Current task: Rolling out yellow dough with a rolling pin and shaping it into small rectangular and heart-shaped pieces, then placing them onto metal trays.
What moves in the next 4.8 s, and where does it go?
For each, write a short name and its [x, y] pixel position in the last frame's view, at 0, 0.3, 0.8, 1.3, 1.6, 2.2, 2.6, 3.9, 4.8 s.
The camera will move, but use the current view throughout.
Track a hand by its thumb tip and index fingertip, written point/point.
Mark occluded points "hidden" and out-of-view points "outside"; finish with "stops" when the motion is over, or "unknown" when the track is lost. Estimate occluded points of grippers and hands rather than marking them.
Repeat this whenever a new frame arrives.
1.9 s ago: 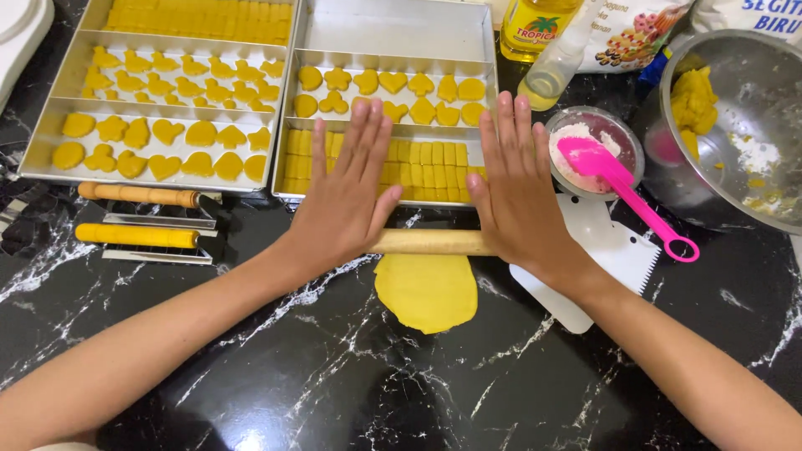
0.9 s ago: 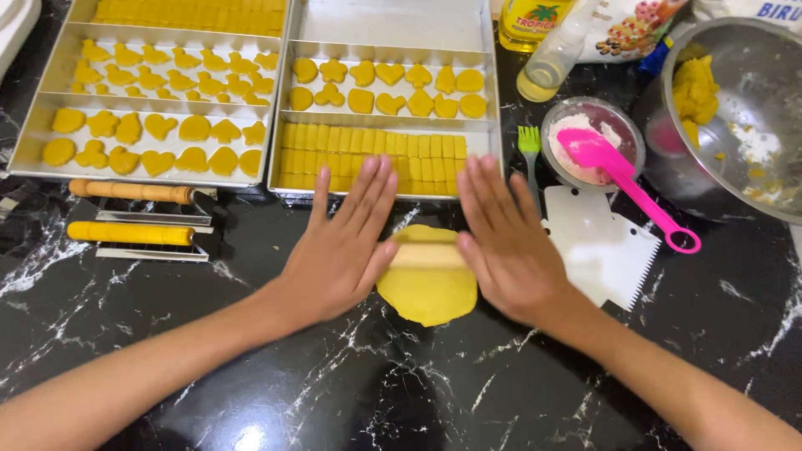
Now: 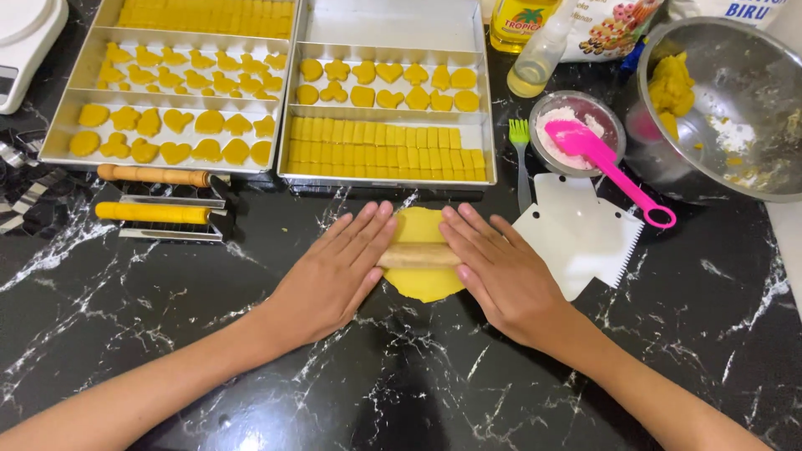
wooden rolling pin: [424, 256] [426, 277] [427, 285] [428, 220] [428, 210] [428, 275] [431, 300] [426, 227] [430, 303]
left hand: [379, 273]/[390, 220] [365, 301]/[384, 253] [379, 327]/[379, 268] [387, 196]/[394, 135] [389, 185]/[395, 121] [372, 304]/[375, 253] [367, 344]/[367, 291] [391, 235]/[401, 172] [383, 353]/[379, 296]
right hand: [462, 270]/[446, 223] [474, 300]/[451, 256] [478, 331]/[454, 275] [461, 195]/[472, 132] [461, 178]/[469, 114] [481, 313]/[468, 254] [490, 358]/[473, 296] [473, 219]/[472, 160] [492, 375]/[466, 310]

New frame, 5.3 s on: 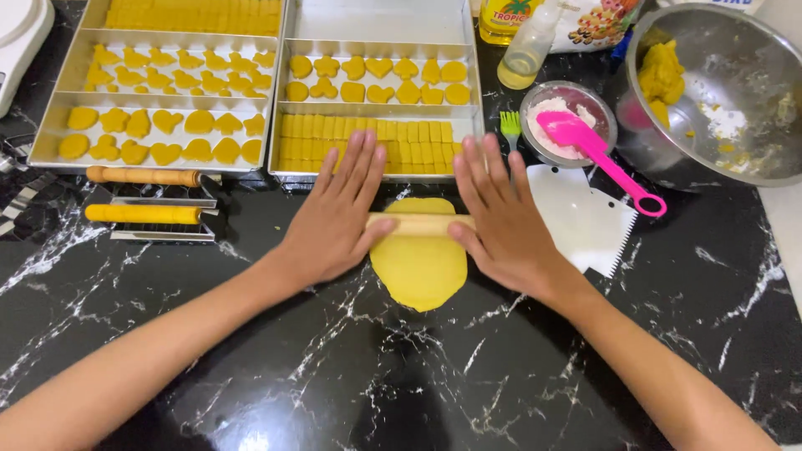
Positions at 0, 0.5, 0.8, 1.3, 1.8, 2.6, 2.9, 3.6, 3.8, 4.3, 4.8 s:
wooden rolling pin: [422, 225] [419, 197] [415, 234] [421, 286] [421, 306] [423, 245] [426, 257] [424, 232] [423, 218] [420, 203] [419, 200]
left hand: [394, 222]/[378, 147] [396, 170]/[384, 98] [386, 253]/[385, 192] [373, 320]/[370, 270] [405, 307]/[387, 286] [408, 233]/[409, 200] [408, 271]/[405, 240] [402, 225]/[399, 200] [395, 184]/[391, 151] [385, 144]/[375, 120] [390, 135]/[388, 119]
right hand: [451, 225]/[460, 157] [444, 172]/[447, 108] [451, 249]/[433, 202] [462, 335]/[434, 284] [448, 316]/[443, 270] [448, 208]/[463, 144] [448, 260]/[448, 230] [439, 214]/[442, 180] [442, 182]/[449, 150] [451, 149]/[457, 121] [450, 130]/[458, 110]

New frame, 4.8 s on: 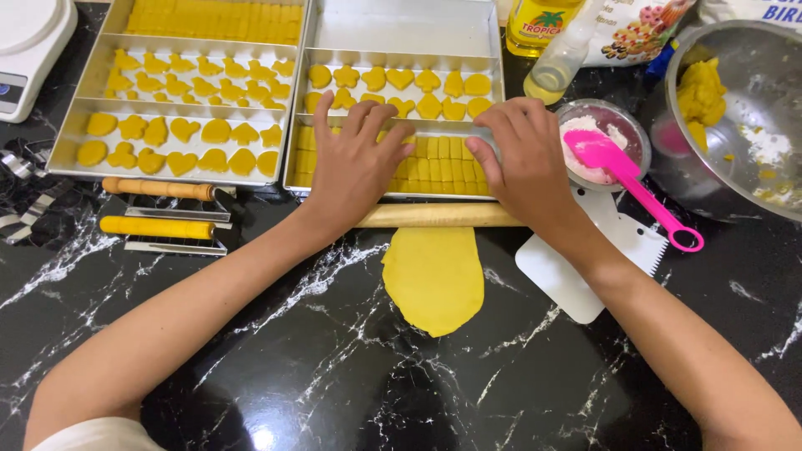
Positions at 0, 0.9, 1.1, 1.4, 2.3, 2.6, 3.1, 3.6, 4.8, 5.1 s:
wooden rolling pin: [435, 215] [442, 214] [492, 109] [531, 141] [520, 137] [514, 133] [513, 124] stops
white rounded plastic dough scraper: [566, 274] [566, 274] [566, 274] [566, 274] [566, 274] [566, 274] [566, 274] [572, 277] [510, 273] [503, 271]
left hand: [407, 146]/[406, 130] [429, 229]/[450, 195] [445, 281]/[459, 239] [454, 319]/[467, 236] [455, 308]/[464, 229] [454, 306]/[463, 227] [453, 305]/[465, 227] [452, 288]/[464, 257] [440, 277]/[463, 252] [446, 288]/[464, 260]
right hand: [471, 144]/[480, 123] [468, 245]/[490, 219] [518, 166]/[528, 182] [535, 157]/[518, 175] [508, 200]/[541, 154] [502, 222]/[523, 162] [530, 268]/[556, 229] [539, 282]/[563, 222] [485, 237]/[482, 227] [480, 233]/[481, 227]

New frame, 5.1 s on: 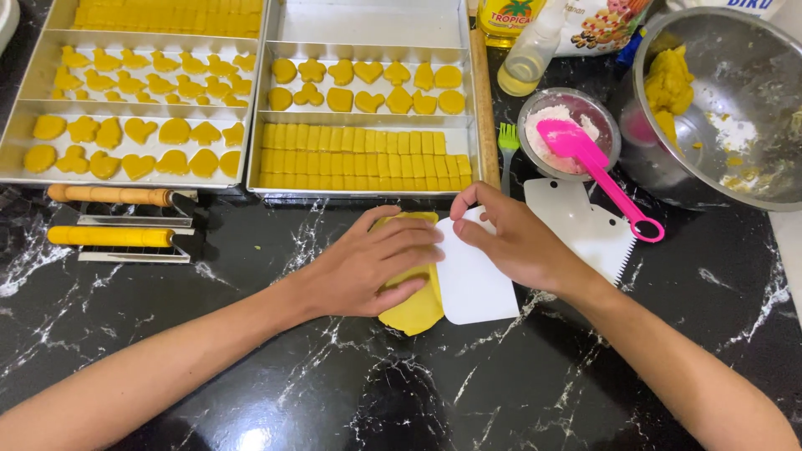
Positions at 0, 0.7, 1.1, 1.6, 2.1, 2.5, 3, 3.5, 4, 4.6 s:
flat sheet of yellow dough: [403, 274] [396, 274] [397, 274] [414, 292] [410, 291] stops
white rounded plastic dough scraper: [476, 267] [456, 261] [475, 249] [503, 236] [492, 249] [468, 230] [438, 121] [426, 96] [424, 111] [423, 112]
left hand: [422, 285]/[439, 256] [414, 283]/[437, 239] [414, 279]/[415, 259] [429, 271]/[420, 260] [420, 255]/[417, 206] [434, 214]/[424, 200] [400, 113]/[385, 102] [403, 100]/[393, 92] [397, 119]/[396, 119] [380, 132]/[397, 129]
right hand: [456, 228]/[457, 222] [447, 235]/[453, 204] [467, 220]/[473, 190] [490, 209]/[494, 170] [475, 228]/[480, 222] [453, 220]/[468, 205] [443, 158]/[461, 129] [453, 110]/[453, 108] [449, 123]/[443, 118] [465, 137]/[441, 125]

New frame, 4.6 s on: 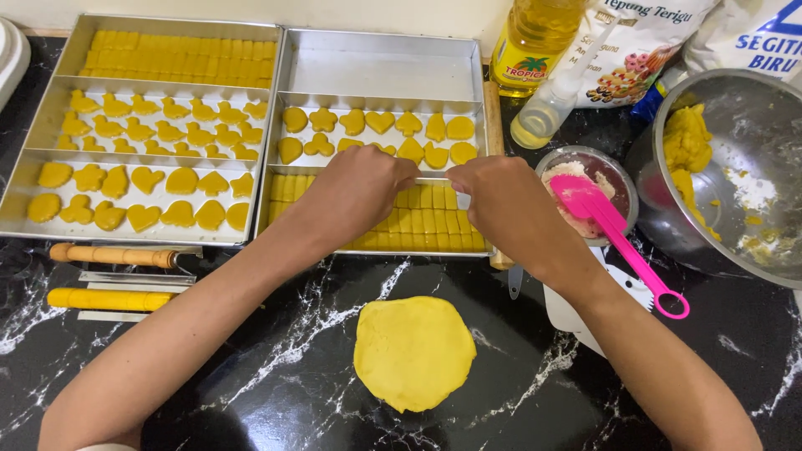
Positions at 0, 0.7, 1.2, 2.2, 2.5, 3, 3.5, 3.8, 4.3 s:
white rounded plastic dough scraper: [436, 178] [440, 188] [441, 194] [438, 201] [437, 201] [438, 190] [429, 191] [409, 193] [383, 190]
left hand: [389, 186]/[406, 183] [448, 257]/[423, 168] [441, 281]/[427, 177] [445, 277]/[426, 183] [445, 277]/[426, 183] [435, 256]/[418, 168] [393, 239]/[388, 157] [376, 279]/[374, 159] [372, 287]/[367, 174]
right hand: [476, 195]/[452, 182] [478, 206]/[458, 190] [478, 213]/[448, 196] [479, 218]/[451, 201] [477, 219]/[450, 203] [482, 214]/[458, 198] [467, 198]/[455, 187] [450, 203]/[442, 190] [418, 207]/[399, 189]

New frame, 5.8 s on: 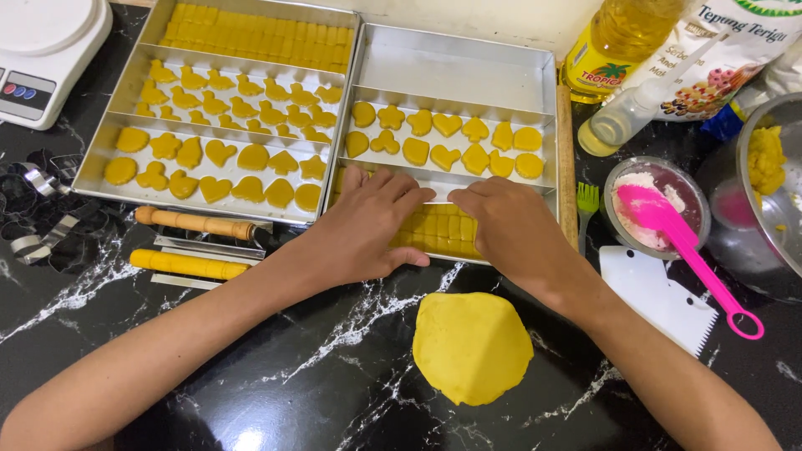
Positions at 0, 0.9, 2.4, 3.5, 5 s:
white rounded plastic dough scraper: [437, 197] [420, 175] [399, 185] [380, 162] [379, 183]
left hand: [424, 266]/[428, 193] [392, 266]/[406, 143] [389, 264]/[390, 186] [356, 262]/[368, 151] [357, 260]/[371, 180]
right hand: [484, 223]/[456, 200] [449, 192]/[433, 170] [437, 209]/[404, 182] [415, 176]/[394, 158] [425, 199]/[391, 180]

